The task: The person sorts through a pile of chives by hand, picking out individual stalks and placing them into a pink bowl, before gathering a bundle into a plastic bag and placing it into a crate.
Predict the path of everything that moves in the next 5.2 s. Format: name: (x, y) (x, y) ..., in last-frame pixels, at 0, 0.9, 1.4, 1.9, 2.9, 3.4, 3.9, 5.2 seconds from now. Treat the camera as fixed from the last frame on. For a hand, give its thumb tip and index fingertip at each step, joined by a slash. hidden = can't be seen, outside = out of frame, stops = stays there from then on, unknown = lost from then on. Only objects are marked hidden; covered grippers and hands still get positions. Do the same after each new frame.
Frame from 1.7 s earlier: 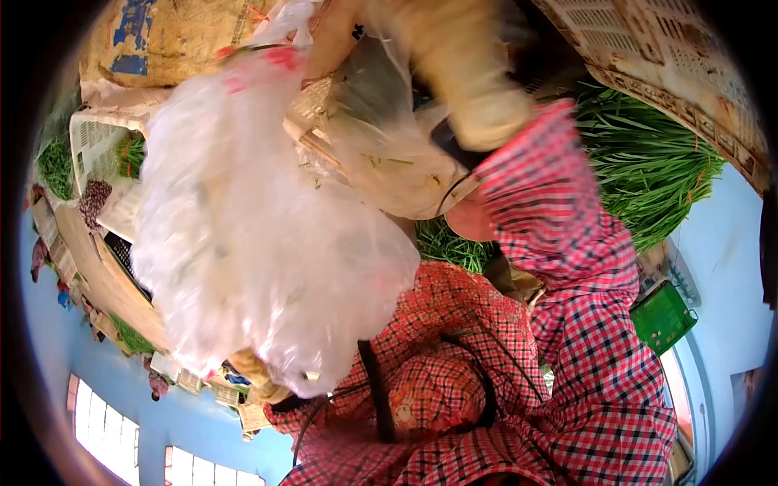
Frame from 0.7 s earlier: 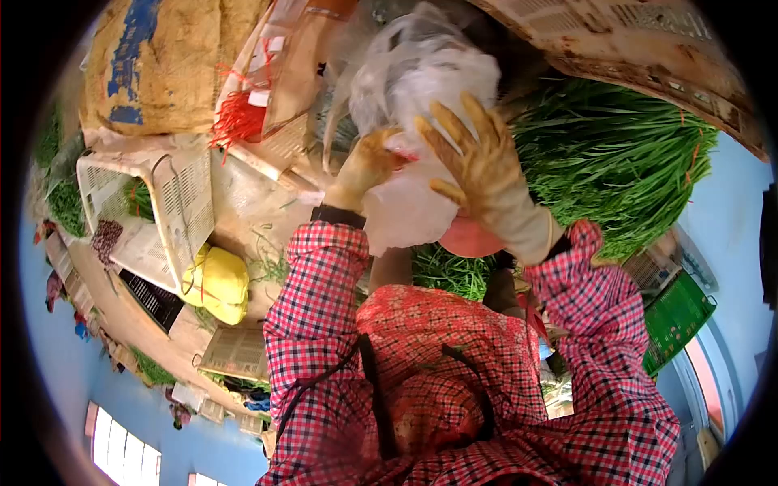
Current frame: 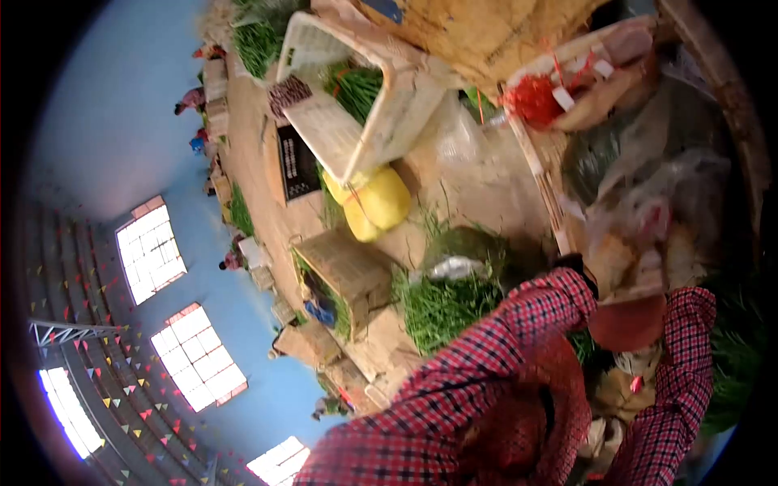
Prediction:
white plastic bag with red print: (656, 219) (662, 208) (669, 227) (669, 227) (656, 199) (639, 195) (652, 201) (652, 201)
left hand: (627, 276)/(628, 265) (623, 270)/(619, 264) (603, 345)/(612, 340) (572, 391)/(578, 383) (635, 256)/(635, 213) (623, 253)/(621, 227) (564, 321)/(565, 308) (524, 375)/(525, 360)
right hand: (671, 228)/(677, 207) (669, 242)/(671, 230) (630, 368)/(636, 357) (602, 422)/(609, 414) (675, 180)/(675, 177) (653, 215)/(661, 205) (668, 429)/(680, 415) outside

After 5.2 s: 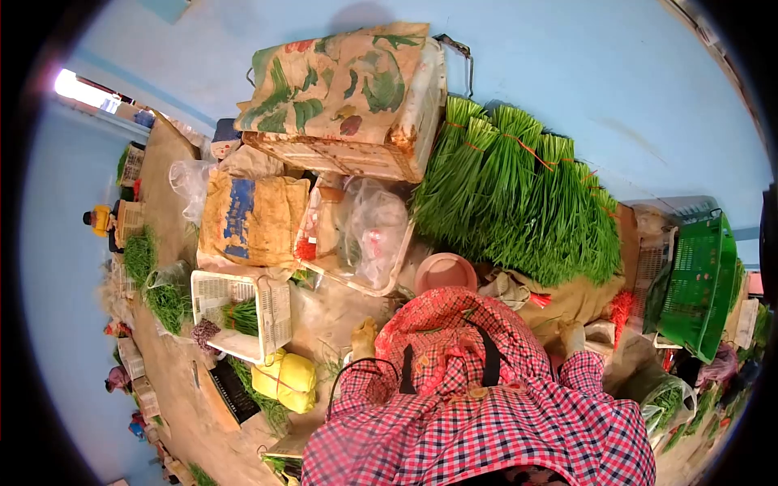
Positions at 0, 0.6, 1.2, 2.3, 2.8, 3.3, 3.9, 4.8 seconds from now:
left hand: (370, 318)/(372, 319) (361, 332)/(366, 332) (367, 355)/(372, 356) (354, 367)/(358, 367) (361, 370)/(364, 368) (368, 311)/(367, 310) (449, 278)/(449, 278) (567, 293)/(557, 291)
right hand: (561, 325)/(561, 326) (558, 327)/(559, 323) (402, 173)/(397, 145) (368, 114)/(373, 108) (514, 242)/(517, 241) (530, 410)/(530, 406) (472, 444)/(471, 442) (553, 400)/(556, 391)

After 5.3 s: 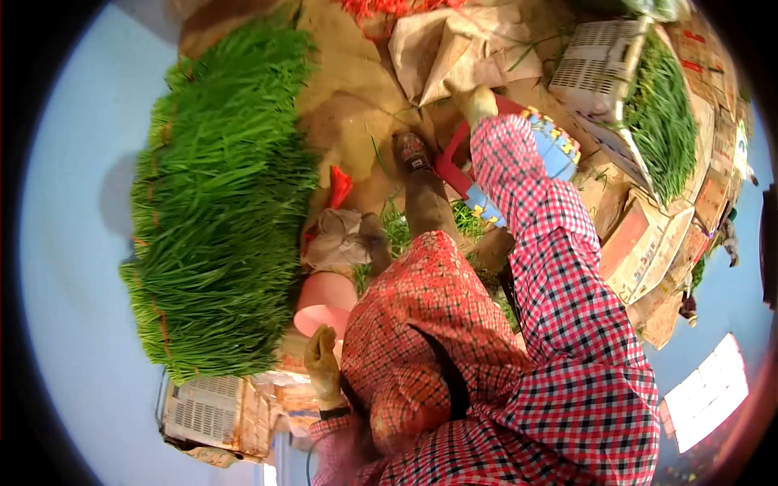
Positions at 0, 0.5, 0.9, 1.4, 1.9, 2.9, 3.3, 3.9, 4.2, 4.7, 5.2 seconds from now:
brown burlap cloth: (459, 51) (450, 43) (467, 114) (154, 442) outside outside outside hidden hidden hidden hidden
left hand: (325, 336)/(325, 327) (332, 331)/(335, 323) (320, 348)/(315, 335) (327, 412)/(269, 398) (322, 462)/(303, 462) outside outside unknown
right hand: (462, 101)/(454, 81) (495, 72)/(497, 73) (640, 134)/(617, 95) outside outside outside outside unknown

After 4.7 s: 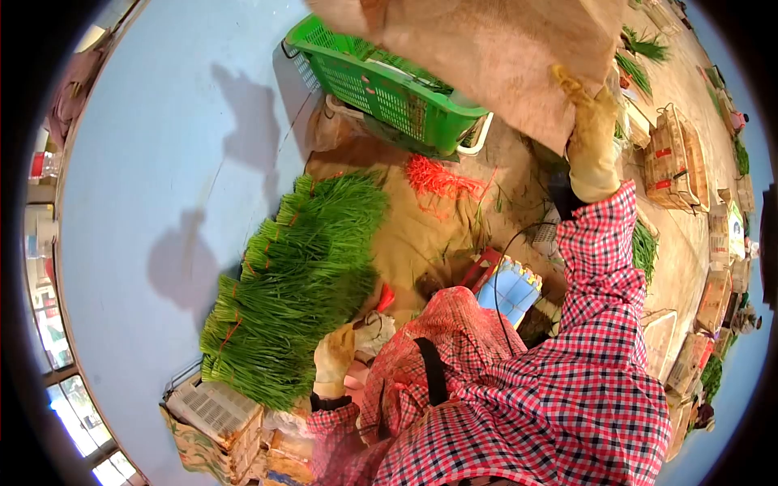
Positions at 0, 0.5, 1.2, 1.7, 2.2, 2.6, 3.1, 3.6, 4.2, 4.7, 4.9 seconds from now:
white plastic bag with red print: (289, 423) (289, 423) (289, 423) (289, 423) (289, 423) (289, 423) (301, 428) (302, 444) (303, 437) (290, 407) (286, 401)
brown burlap cloth: (498, 55) (500, 40) (405, 78) hidden hidden hidden hidden hidden hidden hidden hidden
clear plastic bag with chives: (296, 455) (296, 455) (296, 455) (296, 455) (296, 455) (296, 455) (296, 455) (296, 455) (296, 455) (309, 456) (312, 444)
left hand: (351, 334)/(348, 328) (360, 333)/(358, 328) (349, 355)/(351, 356) (359, 389)/(359, 386) (352, 460)/(354, 455) (341, 475)/(344, 470) (333, 468)/(340, 470) (327, 467)/(330, 471) (318, 467)/(320, 465) (316, 461)/(317, 460) (312, 454)/(312, 454)
right hand: (562, 76)/(562, 66) (537, 54)/(542, 42) (474, 88)/(468, 80) (396, 254)/(390, 248) (331, 394)/(331, 385) (288, 451)/(287, 447) (302, 456)/(297, 458) (304, 480)/(306, 479) (318, 472)/(316, 472) (289, 435)/(287, 437) (273, 429)/(272, 430)

